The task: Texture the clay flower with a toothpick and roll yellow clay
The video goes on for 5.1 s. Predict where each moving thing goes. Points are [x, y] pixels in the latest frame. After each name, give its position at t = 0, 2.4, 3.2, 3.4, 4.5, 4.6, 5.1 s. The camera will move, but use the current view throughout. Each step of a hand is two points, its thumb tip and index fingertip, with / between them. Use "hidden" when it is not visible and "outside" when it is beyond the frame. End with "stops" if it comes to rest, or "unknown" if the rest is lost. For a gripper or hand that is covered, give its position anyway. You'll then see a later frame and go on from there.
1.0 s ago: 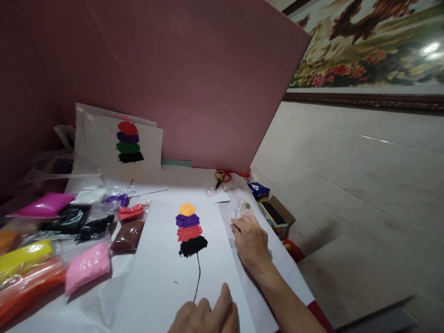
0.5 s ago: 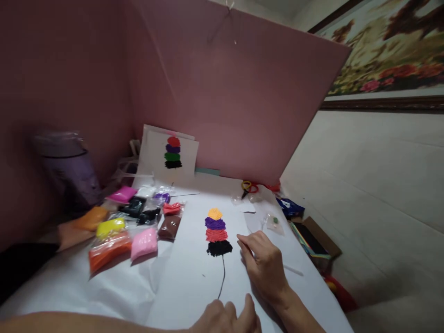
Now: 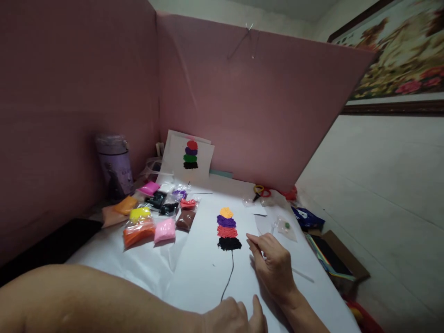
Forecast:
bag of yellow clay: [140, 214] [140, 214] [140, 205] [155, 197] [208, 232] stops
left hand: [259, 328]/[260, 312] [142, 206]/[143, 207] [148, 211]/[148, 202] [166, 198]/[157, 191] [212, 229]/[205, 226] stops
right hand: [251, 240]/[245, 239] [272, 216]/[274, 230] [267, 217]/[270, 233] [263, 219]/[266, 235] [229, 233]/[228, 236] [230, 233]/[228, 237] [231, 235]/[224, 236]

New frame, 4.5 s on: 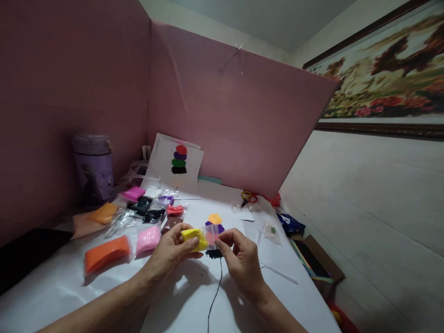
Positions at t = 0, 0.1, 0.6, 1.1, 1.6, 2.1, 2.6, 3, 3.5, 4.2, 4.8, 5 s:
bag of yellow clay: [197, 239] [197, 239] [196, 241] [196, 242] [196, 242] [195, 242] [193, 247] [193, 248] stops
left hand: [202, 235]/[193, 232] [203, 236]/[193, 233] [202, 237]/[193, 236] [202, 238]/[194, 236] [202, 238]/[193, 237] [202, 238]/[192, 238] [208, 244]/[198, 243] [207, 246]/[203, 241] [207, 244]/[203, 245] [208, 246]/[206, 248] [207, 243]/[204, 244] [206, 242]/[203, 242]

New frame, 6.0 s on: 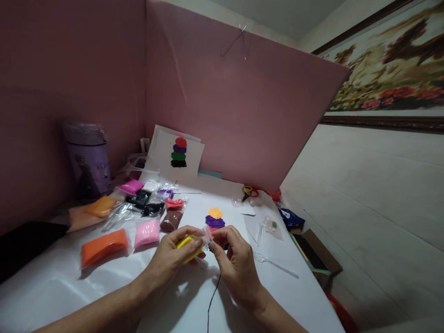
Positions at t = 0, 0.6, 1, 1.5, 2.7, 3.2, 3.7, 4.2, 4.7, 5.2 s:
bag of yellow clay: [192, 246] [192, 246] [193, 250] [192, 252] [200, 230] [198, 235] [190, 242] [199, 238] [196, 244] [196, 251]
left hand: [206, 236]/[203, 237] [204, 236]/[202, 236] [209, 241]/[206, 242] [209, 242]/[203, 245] [212, 266]/[201, 273] [199, 258]/[190, 278] [196, 254]/[192, 274] [189, 232]/[188, 225] [202, 236]/[201, 234] [205, 236]/[201, 239]
right hand: [214, 241]/[211, 242] [213, 242]/[211, 238] [211, 241]/[214, 248] [213, 244]/[205, 248] [213, 255]/[208, 263] [212, 259]/[204, 263] [217, 262]/[197, 247] [212, 253]/[202, 236] [201, 257]/[196, 235] [199, 263]/[203, 269]

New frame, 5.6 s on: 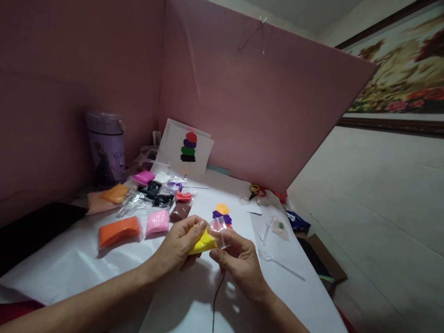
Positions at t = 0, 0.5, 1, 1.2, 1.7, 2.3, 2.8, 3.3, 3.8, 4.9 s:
left hand: [210, 219]/[207, 234] [212, 225]/[206, 235] [205, 223]/[205, 233] [206, 228]/[208, 239] [200, 230]/[208, 231] [210, 221]/[206, 215] [214, 225]/[207, 230] [213, 223]/[207, 230] [215, 228]/[208, 237] [213, 227]/[207, 236]
right hand: [209, 249]/[207, 235] [201, 260]/[207, 256] [207, 254]/[204, 247] [203, 260]/[210, 261] [204, 255]/[206, 249] [210, 245]/[217, 247] [206, 252]/[208, 252] [206, 249]/[214, 254] [203, 257]/[212, 253] [204, 263]/[207, 250]

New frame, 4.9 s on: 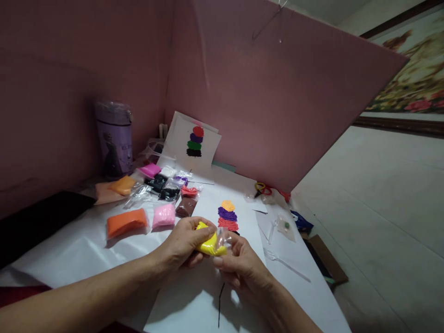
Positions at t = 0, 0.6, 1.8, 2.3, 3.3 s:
bag of yellow clay: [212, 240] [212, 238] [215, 240] [215, 238] [222, 245]
left hand: [221, 224]/[214, 232] [213, 231]/[219, 225] [212, 231]/[222, 228] [210, 229]/[221, 226] [216, 236]/[227, 234]

